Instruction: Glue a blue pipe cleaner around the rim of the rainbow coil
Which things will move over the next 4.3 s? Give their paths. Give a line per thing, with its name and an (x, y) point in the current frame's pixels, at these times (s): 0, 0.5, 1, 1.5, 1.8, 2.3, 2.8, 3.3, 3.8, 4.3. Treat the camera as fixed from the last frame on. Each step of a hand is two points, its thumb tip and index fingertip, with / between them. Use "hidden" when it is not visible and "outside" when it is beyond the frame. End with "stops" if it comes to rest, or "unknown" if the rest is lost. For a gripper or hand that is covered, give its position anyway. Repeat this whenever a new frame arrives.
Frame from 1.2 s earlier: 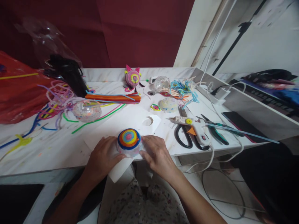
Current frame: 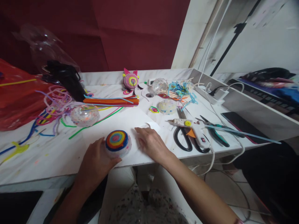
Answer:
clear dome with rainbow coil: (117, 143) (118, 143) (118, 138) (118, 136) (118, 136) (118, 136) (118, 136) (118, 137) (120, 136) (121, 135)
white paper sheet: (125, 136) (124, 134) (123, 142) stops
left hand: (115, 156)/(106, 139) (117, 155)/(105, 133) (112, 148)/(110, 120) (110, 141)/(111, 117) (116, 137)/(116, 123) (116, 138)/(117, 125) (114, 146)/(105, 127) (115, 147)/(108, 123) (115, 145)/(112, 116) (117, 143)/(116, 116)
right hand: (141, 139)/(133, 131) (136, 132)/(128, 128) (135, 137)/(125, 133) (126, 139)/(121, 125) (123, 138)/(119, 126) (122, 138)/(119, 127) (131, 137)/(124, 122) (131, 141)/(125, 124) (126, 140)/(127, 125) (125, 139)/(127, 125)

